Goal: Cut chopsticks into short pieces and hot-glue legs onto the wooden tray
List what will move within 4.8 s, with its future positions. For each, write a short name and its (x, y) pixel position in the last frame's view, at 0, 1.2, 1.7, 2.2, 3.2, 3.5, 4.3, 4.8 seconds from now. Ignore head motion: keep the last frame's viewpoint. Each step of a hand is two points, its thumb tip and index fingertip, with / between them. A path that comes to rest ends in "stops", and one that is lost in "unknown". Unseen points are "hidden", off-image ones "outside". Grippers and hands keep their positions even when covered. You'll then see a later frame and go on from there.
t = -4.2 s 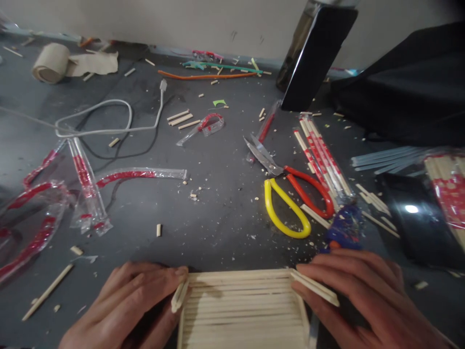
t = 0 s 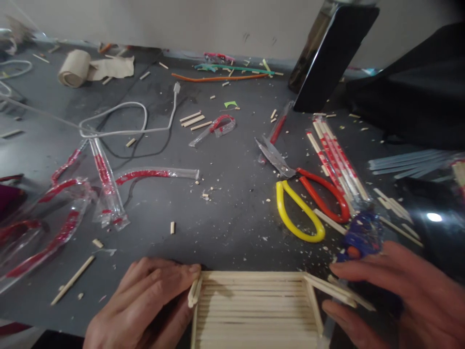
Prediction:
wooden chopstick tray: (256, 316) (256, 316) (256, 316) (256, 316) (256, 316) (256, 316) (245, 317) (243, 328)
blue hot glue gun: (365, 238) (365, 238) (365, 238) (365, 238) (365, 238) (348, 248) (363, 261) (401, 298)
short chopstick leg: hidden (331, 289) (327, 293) (327, 293) (327, 293) (327, 293) (312, 291) hidden
short chopstick leg: hidden (192, 294) (192, 294) (192, 294) (192, 294) (192, 294) (177, 289) hidden

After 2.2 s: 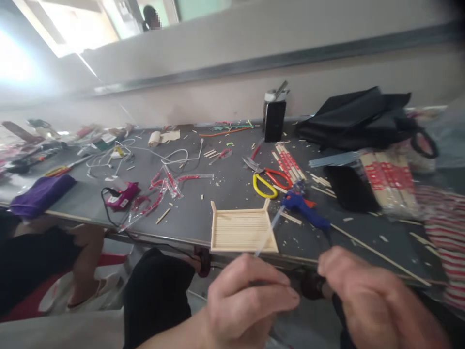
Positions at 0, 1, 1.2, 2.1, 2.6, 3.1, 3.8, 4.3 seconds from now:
wooden chopstick tray: (243, 231) (243, 231) (243, 231) (237, 228) (227, 198) (250, 166) (264, 170) (265, 176)
blue hot glue gun: (302, 207) (302, 207) (296, 203) (307, 210) (314, 215) hidden hidden hidden
short chopstick leg: (267, 205) (267, 205) (267, 205) (259, 203) (248, 164) (283, 135) (313, 175) (325, 173)
short chopstick leg: (214, 207) (214, 207) (214, 207) (207, 206) (184, 182) (206, 144) (226, 175) (230, 193)
left hand: (284, 302)/(307, 301) (205, 256)/(205, 249) (204, 234)/(203, 235) (208, 235)/(211, 236) (195, 215)/(197, 211) (217, 176)/(216, 171) (232, 177)/(233, 170) (228, 178)/(243, 175)
right hand: (347, 299)/(331, 300) (309, 252)/(303, 244) (307, 213)/(313, 206) (324, 220)/(318, 209) (328, 224)/(323, 212) (290, 187)/(274, 185) (296, 177)/(287, 186) (300, 176)/(293, 188)

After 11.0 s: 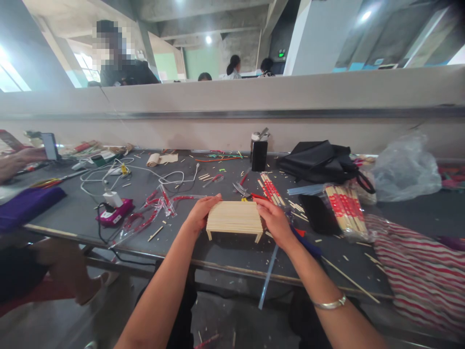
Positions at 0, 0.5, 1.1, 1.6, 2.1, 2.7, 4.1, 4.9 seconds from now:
wooden chopstick tray: (235, 217) (235, 217) (234, 217) (234, 218) (234, 217) (231, 214) (229, 238) (229, 238)
short chopstick leg: (258, 238) (258, 238) (258, 238) (258, 238) (258, 238) (263, 230) (258, 219) (260, 221)
short chopstick leg: (209, 236) (209, 236) (209, 236) (209, 236) (210, 236) (205, 236) (214, 211) (214, 211)
left hand: (224, 195)/(223, 202) (224, 195)/(223, 202) (220, 192)/(223, 202) (208, 189)/(222, 199) (218, 191)/(222, 201) (222, 205)/(226, 208) (258, 244)/(249, 222) unknown

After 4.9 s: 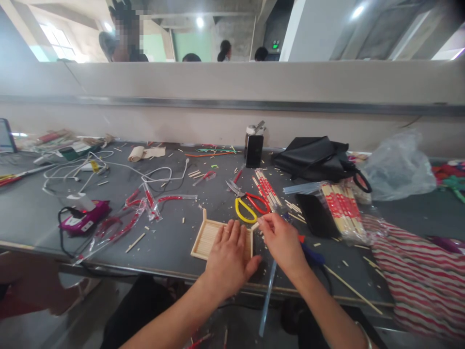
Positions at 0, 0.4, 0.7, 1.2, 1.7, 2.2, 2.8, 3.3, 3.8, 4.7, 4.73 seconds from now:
short chopstick leg: (256, 226) (259, 223) (275, 228) (269, 220) (263, 212) (257, 204) hidden hidden hidden hidden hidden
short chopstick leg: (204, 214) (204, 214) (204, 214) (203, 216) (225, 208) (253, 199) hidden hidden hidden hidden hidden
right hand: (260, 218)/(260, 223) (261, 215)/(264, 218) (269, 211)/(263, 214) (202, 217)/(202, 208) (203, 212)/(206, 214) (252, 188)/(245, 195) (253, 228)/(248, 229) (252, 225)/(250, 232) (249, 204)/(250, 210) (204, 221)/(207, 216) (204, 221)/(207, 216)

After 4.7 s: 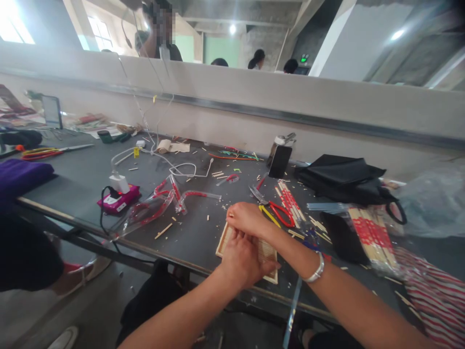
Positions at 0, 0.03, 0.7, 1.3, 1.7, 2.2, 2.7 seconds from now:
short chopstick leg: hidden hidden hidden (309, 236) (285, 221) (265, 212) (266, 210)
short chopstick leg: hidden hidden hidden (303, 235) (279, 220) (257, 210) (258, 208)
left hand: (280, 265)/(259, 227) (280, 265)/(259, 228) (282, 265)/(256, 225) (312, 245)/(308, 227) (286, 227)/(278, 209) (262, 209)/(266, 198) (270, 209)/(269, 202)
right hand: (229, 220)/(231, 217) (228, 220)/(231, 216) (265, 199)/(265, 210) (314, 213)/(299, 213) (308, 213)/(280, 205) (306, 212)/(295, 218) (296, 210)/(289, 214)

